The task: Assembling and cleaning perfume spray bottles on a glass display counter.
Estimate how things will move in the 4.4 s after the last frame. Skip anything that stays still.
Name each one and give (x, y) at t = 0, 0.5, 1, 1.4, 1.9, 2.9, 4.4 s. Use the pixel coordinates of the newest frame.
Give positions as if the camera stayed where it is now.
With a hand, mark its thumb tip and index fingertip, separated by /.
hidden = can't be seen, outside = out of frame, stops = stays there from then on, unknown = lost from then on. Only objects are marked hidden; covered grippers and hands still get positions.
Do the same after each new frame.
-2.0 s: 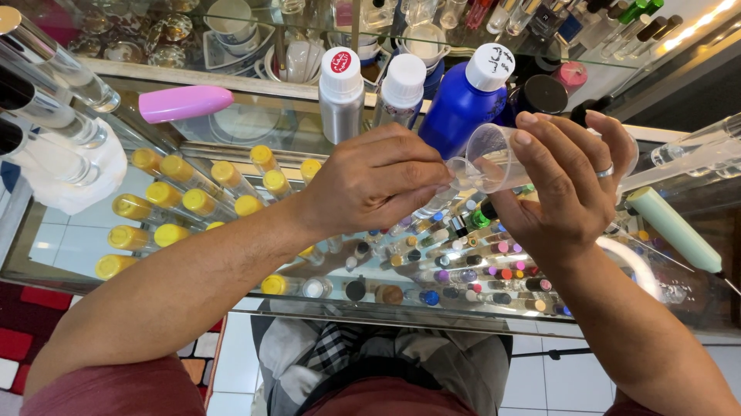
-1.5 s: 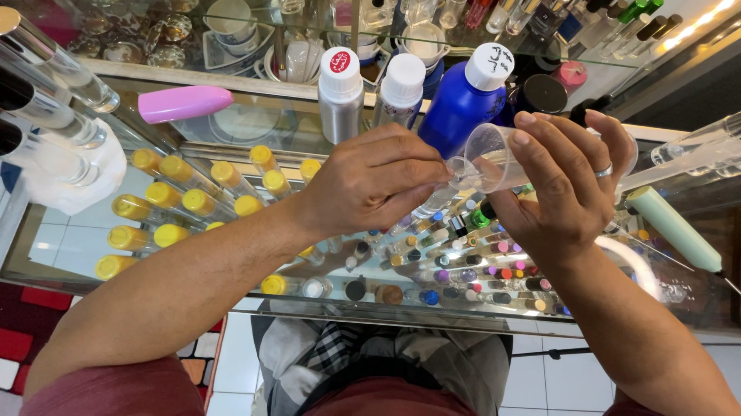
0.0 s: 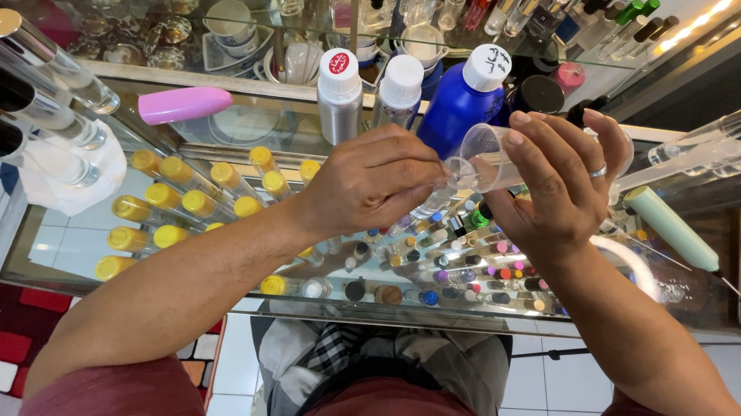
clear plastic measuring cylinder: (521, 155) (521, 154) (522, 154) (522, 154) (521, 153) (523, 154) (537, 154)
left hand: (436, 190)/(442, 178) (435, 189)/(441, 176) (436, 189)/(442, 176) (436, 189)/(442, 177) (437, 190)/(443, 177) (437, 189)/(441, 177) (430, 185)/(447, 159)
right hand: (479, 162)/(507, 138) (479, 162)/(505, 137) (479, 159)/(504, 137) (479, 161)/(504, 137) (482, 161)/(506, 136) (483, 162)/(504, 137) (556, 159)/(554, 100)

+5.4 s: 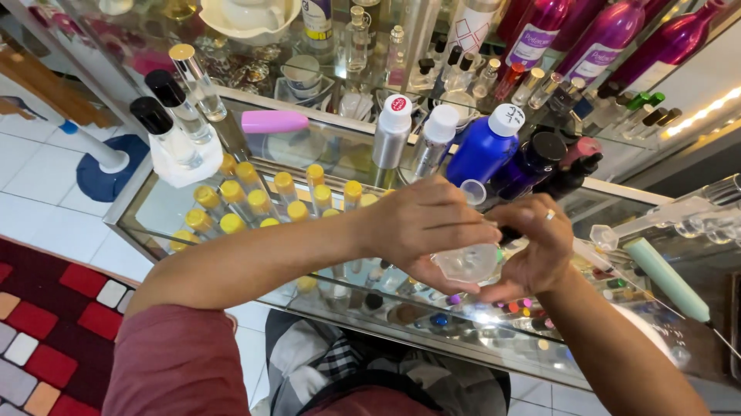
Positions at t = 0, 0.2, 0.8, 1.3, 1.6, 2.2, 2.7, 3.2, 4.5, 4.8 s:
clear plastic measuring cylinder: (465, 259) (406, 205) (336, 116) (348, 118) (352, 115) (358, 121) stops
small clear plastic funnel: (472, 192) (472, 192) (472, 192) (471, 198) (484, 190) (694, 193) (584, 213) (577, 212) stops
left hand: (478, 287)/(494, 236) (427, 232)/(445, 161) (345, 112)/(338, 68) (353, 118)/(335, 69) (362, 126)/(331, 52) (356, 130)/(325, 52) (354, 132)/(325, 53) (359, 133)/(320, 46) (468, 240)/(473, 189) (467, 240)/(471, 191)
right hand: (475, 289)/(501, 212) (529, 242)/(552, 176) (516, 192)/(524, 168) (483, 208)/(479, 186) (479, 201)/(479, 190) (647, 196)/(666, 196) (597, 211)/(594, 209) (596, 215)/(595, 211) (551, 242)/(544, 239) (546, 230)/(540, 232)

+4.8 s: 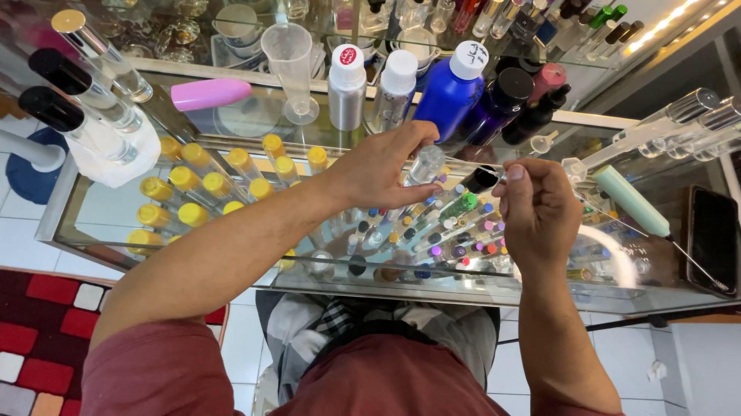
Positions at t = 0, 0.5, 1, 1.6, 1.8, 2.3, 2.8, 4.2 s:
clear glass perfume bottle: (423, 169) (432, 165) (424, 171) (424, 172) (421, 169) (416, 158) (337, 196) (273, 327)
spray pump head with dip tube: (502, 177) (458, 154) (444, 164) (445, 159) (445, 157) (453, 143) (339, 184) (275, 318)
left hand: (437, 191)/(434, 137) (435, 190)/(434, 146) (439, 194)/(449, 153) (442, 197)/(446, 154) (442, 189)/(442, 143) (435, 182)/(434, 140) (350, 220)/(346, 171) (289, 319)/(277, 315)
right hand: (515, 168)/(509, 171) (463, 159)/(457, 144) (449, 171)/(436, 145) (435, 172)/(421, 143) (445, 161)/(451, 147) (483, 143)/(458, 133) (377, 191)/(351, 148) (483, 328)/(492, 342)

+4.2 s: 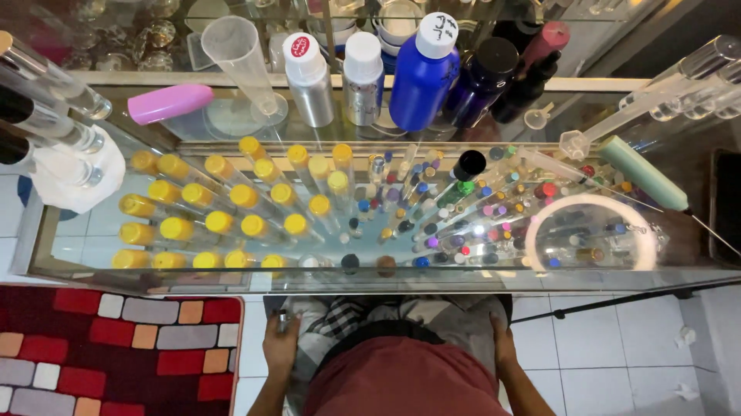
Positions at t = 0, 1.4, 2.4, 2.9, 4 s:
clear glass perfume bottle: (282, 324) (34, 288) outside outside (5, 119)
spray pump head with dip tube: (282, 315) (10, 282) outside outside outside
white tissue: (79, 179) (79, 179) (80, 163) (99, 161) (120, 194)
glass perfume bottle with black cap: (41, 161) (41, 161) outside outside (39, 117)
glass perfume bottle with black cap: (44, 120) (44, 120) (44, 120) (44, 120) (110, 138)
left hand: (297, 316)/(285, 313) (48, 270)/outside (43, 147)/(21, 159) (55, 143)/(29, 145) (93, 117)/(64, 109)
right hand: (493, 316)/(505, 329) (373, 361)/(349, 336) (130, 221)/(110, 175) (147, 203)/(130, 174) (194, 224)/(181, 195)

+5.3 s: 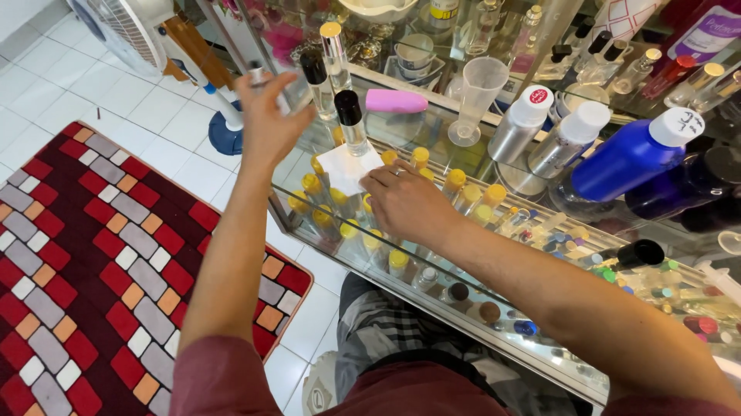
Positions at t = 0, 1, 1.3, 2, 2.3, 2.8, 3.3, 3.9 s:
clear glass perfume bottle: (264, 89) (248, 107) (255, 103) (252, 101) (222, 137) (404, 223) (526, 286) (555, 307)
spray pump head with dip tube: (256, 70) (243, 91) (250, 89) (247, 84) (289, 116) (394, 195) (534, 262) (576, 292)
white tissue: (350, 168) (350, 144) (371, 203) (582, 291) (578, 234) (527, 299) (531, 350) (582, 321)
glass perfume bottle with black cap: (352, 124) (298, 115) (306, 110) (338, 117) (370, 131) stops
left hand: (316, 112)/(295, 81) (316, 118)/(286, 106) (321, 118)/(292, 105) (311, 134)/(292, 113) (286, 152)/(276, 144) (413, 238)/(395, 204) (517, 297)/(528, 258) (553, 320)/(543, 290)
right hand: (375, 203)/(367, 183) (349, 177)/(342, 141) (372, 246)/(364, 200) (542, 322)/(574, 282) (522, 277)/(560, 224) (529, 338)/(514, 299) (530, 335)/(555, 332) (587, 312)/(562, 283)

